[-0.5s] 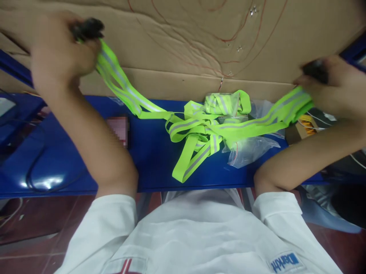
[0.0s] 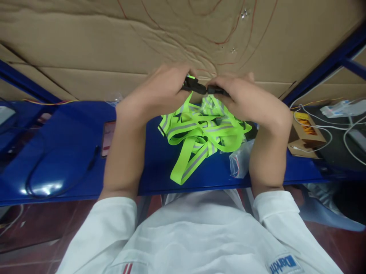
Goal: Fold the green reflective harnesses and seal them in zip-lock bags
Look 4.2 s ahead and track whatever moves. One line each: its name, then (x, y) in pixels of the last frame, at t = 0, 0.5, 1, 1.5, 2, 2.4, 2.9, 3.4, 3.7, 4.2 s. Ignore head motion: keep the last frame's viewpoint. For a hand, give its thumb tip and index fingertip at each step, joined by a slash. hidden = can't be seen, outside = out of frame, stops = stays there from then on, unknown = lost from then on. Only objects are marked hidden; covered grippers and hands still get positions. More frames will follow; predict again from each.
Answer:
green reflective harness with black buckle: (201, 114) (201, 113) (204, 95) (193, 85) (207, 79) (205, 74) (205, 78) (206, 86) (202, 83) (201, 99)
left hand: (189, 91)/(199, 83) (189, 89)/(208, 61) (222, 75)/(218, 65) (222, 38)/(204, 40) (189, 85)/(212, 62) (217, 62)/(213, 47) (220, 80)/(219, 55) (216, 97)/(217, 55) (216, 84)/(216, 47) (217, 90)/(218, 68)
right hand: (210, 100)/(201, 94) (216, 92)/(193, 59) (221, 61)/outside (204, 63)/(192, 63) (214, 55)/(221, 46) (204, 71)/(197, 46) (211, 69)/(207, 66) (208, 72)/(202, 57) (207, 84)/outside (208, 73)/(199, 34)

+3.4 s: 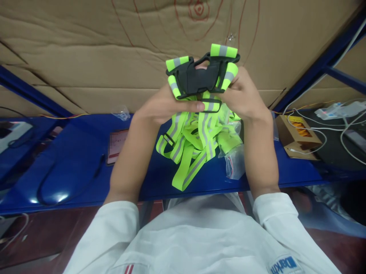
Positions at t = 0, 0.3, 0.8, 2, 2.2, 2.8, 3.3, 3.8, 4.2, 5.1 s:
green reflective harness with black buckle: (199, 97) (196, 95) (195, 109) (202, 95) (204, 86) (189, 109) (201, 99) (200, 102) (199, 93) (183, 89)
left hand: (207, 106)/(207, 72) (208, 95)/(206, 66) (209, 100)/(209, 82) (217, 103)/(221, 91) (218, 108)/(220, 95) (191, 71)/(215, 95) (210, 95)/(220, 93) (209, 91)/(215, 94) (207, 96)/(215, 93) (176, 73)/(187, 45)
right hand: (199, 87)/(195, 75) (198, 97)/(199, 26) (200, 87)/(190, 60) (216, 68)/(207, 46) (218, 67)/(215, 36) (209, 96)/(182, 77) (211, 107)/(202, 71) (220, 89)/(192, 65) (206, 94)/(201, 63) (202, 90)/(179, 70)

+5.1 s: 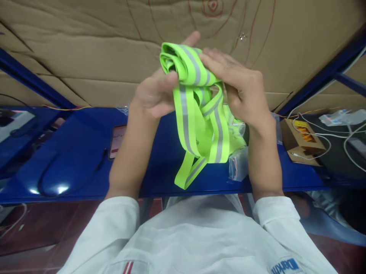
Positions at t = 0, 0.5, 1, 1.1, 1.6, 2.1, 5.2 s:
green reflective harness with black buckle: (196, 88) (207, 103) (214, 105) (220, 101) (228, 80) (224, 83) (296, 53)
clear zip-lock bag with red seal: (238, 165) (238, 165) (238, 165) (238, 165) (238, 165) (238, 165) (240, 149)
left hand: (190, 71)/(203, 43) (208, 106)/(214, 68) (216, 103)/(216, 79) (219, 92)/(217, 75) (224, 111)/(221, 87) (225, 106)/(227, 99) (227, 138)/(227, 138)
right hand: (214, 90)/(194, 68) (212, 110)/(204, 80) (215, 119)/(217, 94) (218, 115)/(223, 90) (228, 91)/(235, 66) (226, 83)/(223, 53) (339, 14)/(350, 8)

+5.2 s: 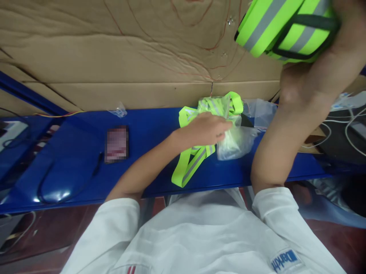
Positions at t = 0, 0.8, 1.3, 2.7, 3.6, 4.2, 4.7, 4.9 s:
green reflective harness with black buckle: (286, 29) (214, 70) (213, 67) (214, 83) (213, 89) (204, 101) (194, 91) (197, 87)
clear zip-lock bag with red seal: (236, 142) (176, 100) (175, 112) (177, 109) (182, 107) (174, 116) (166, 112) (167, 111)
left hand: (221, 132)/(222, 132) (185, 56)/(182, 76) (194, 86)/(205, 86) (205, 92)/(207, 85) (215, 102)/(203, 92) (210, 101)/(197, 99) (202, 93)/(195, 85) (199, 100)/(200, 82)
right hand: outside (213, 79)/(209, 46) (219, 76)/(216, 38) (206, 78)/(203, 65) (198, 77)/(198, 74) (197, 83)/(189, 90) (190, 103)/(177, 75) (197, 95)/(183, 67)

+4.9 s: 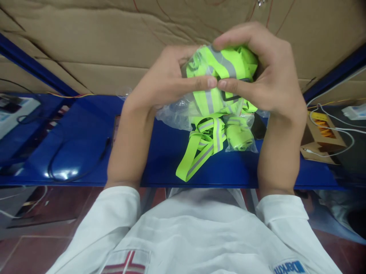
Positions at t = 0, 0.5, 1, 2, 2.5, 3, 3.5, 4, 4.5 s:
green reflective harness with black buckle: (220, 76) (215, 88) (218, 88) (212, 90) (201, 77) (205, 99) (189, 120) (187, 103) (219, 112)
clear zip-lock bag with red seal: (186, 100) (186, 109) (189, 110) (194, 103) (187, 90) (196, 101) (196, 111) (199, 87) (225, 105)
left hand: (221, 91)/(222, 72) (208, 82)/(220, 82) (212, 102)/(229, 60) (238, 81)/(225, 79) (224, 58)/(224, 38) (228, 96)/(233, 30) (230, 89)/(239, 43) outside/(229, 8) (220, 118)/(245, 75)
right hand: (219, 85)/(210, 49) (218, 91)/(208, 68) (218, 79)/(211, 61) (240, 23)/(219, 53) (227, 34)/(213, 5) (216, 77)/(206, 84) (212, 101)/(215, 124) (232, 111)/(210, 99) (245, 71)/(238, 87)

